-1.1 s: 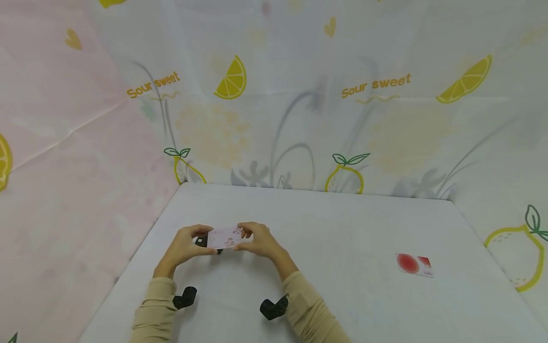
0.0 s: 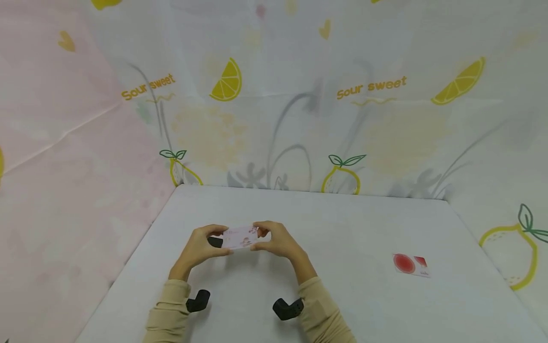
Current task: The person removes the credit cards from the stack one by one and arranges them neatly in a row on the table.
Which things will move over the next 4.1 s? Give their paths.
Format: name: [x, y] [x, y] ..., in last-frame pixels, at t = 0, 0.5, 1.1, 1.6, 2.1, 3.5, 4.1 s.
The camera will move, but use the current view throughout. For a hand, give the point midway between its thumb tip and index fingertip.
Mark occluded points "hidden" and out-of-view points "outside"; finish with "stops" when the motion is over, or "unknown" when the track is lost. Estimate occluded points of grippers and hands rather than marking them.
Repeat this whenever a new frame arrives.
pale pink floral card: [240, 238] [247, 238] [252, 237] [258, 238] [265, 236] [294, 238] [306, 238]
left hand: [225, 242] [232, 242] [238, 241] [244, 241] [250, 240] [279, 239] [292, 240]
right hand: [246, 238] [252, 238] [259, 238] [264, 238] [272, 237] [302, 239] [314, 240]

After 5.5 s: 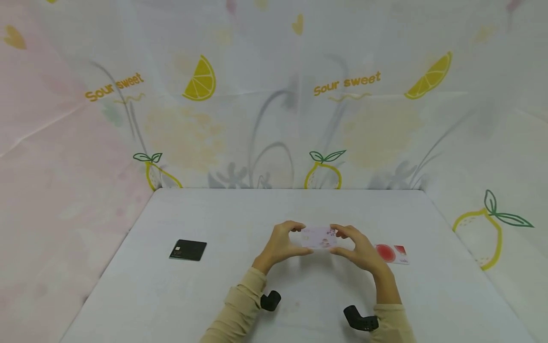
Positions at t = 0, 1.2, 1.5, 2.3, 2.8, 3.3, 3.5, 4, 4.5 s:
pale pink floral card: [319, 237] [343, 242] [347, 243] [356, 249] [359, 251] [361, 251] stops
left hand: [304, 240] [329, 244] [333, 245] [341, 251] [344, 252] [347, 252] stops
right hand: [326, 240] [350, 243] [354, 245] [360, 252] [364, 253] [366, 254] [367, 254] stops

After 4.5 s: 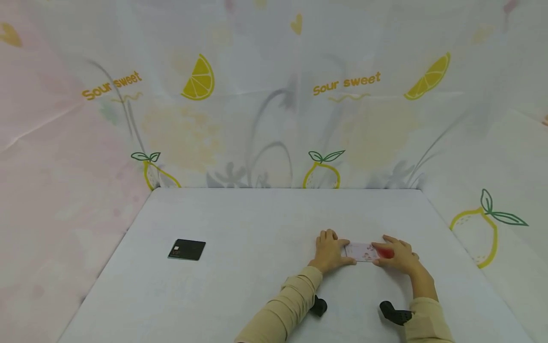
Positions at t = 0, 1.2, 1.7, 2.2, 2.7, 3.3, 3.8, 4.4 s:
left hand: [349, 253] [347, 252] [344, 249] [335, 245] [323, 245] [305, 236] [290, 232] [271, 230]
right hand: [370, 255] [370, 255] [370, 252] [368, 241] [355, 241] [333, 237] [316, 232] [295, 229]

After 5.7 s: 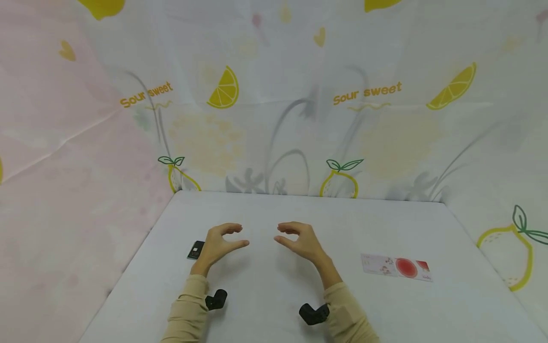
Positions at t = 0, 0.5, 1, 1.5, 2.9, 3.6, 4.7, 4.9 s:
left hand: [240, 235] [227, 234] [214, 236] [205, 237] [197, 251] [197, 254] stops
right hand: [273, 233] [261, 233] [247, 234] [231, 237] [212, 253] stops

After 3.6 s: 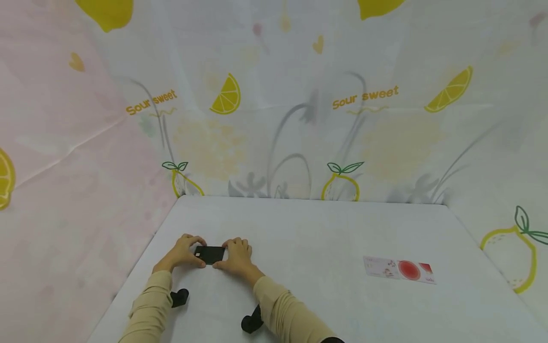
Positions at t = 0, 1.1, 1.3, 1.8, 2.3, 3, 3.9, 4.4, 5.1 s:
black chip card: [209, 254] [209, 254] [209, 253] [214, 249] [220, 245] [230, 243] [244, 238] [254, 237] [265, 236]
left hand: [200, 257] [199, 257] [198, 257] [200, 253] [205, 250] [215, 247] [229, 242] [238, 241] [249, 239]
right hand: [213, 256] [210, 256] [211, 254] [218, 250] [224, 248] [234, 245] [249, 239] [259, 239] [269, 238]

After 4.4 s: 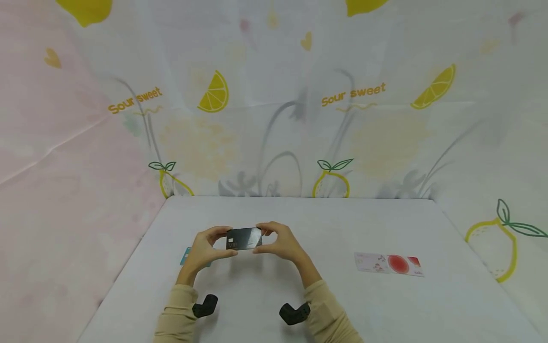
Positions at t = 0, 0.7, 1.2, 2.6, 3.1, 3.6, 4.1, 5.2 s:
black chip card: [244, 238] [255, 237] [262, 237] [281, 234] [285, 234] [289, 234] [296, 234] [316, 237]
left hand: [229, 241] [240, 239] [247, 239] [265, 236] [270, 235] [274, 235] [281, 235] [301, 238]
right hand: [250, 239] [261, 238] [267, 238] [285, 237] [290, 235] [295, 236] [302, 235] [321, 238]

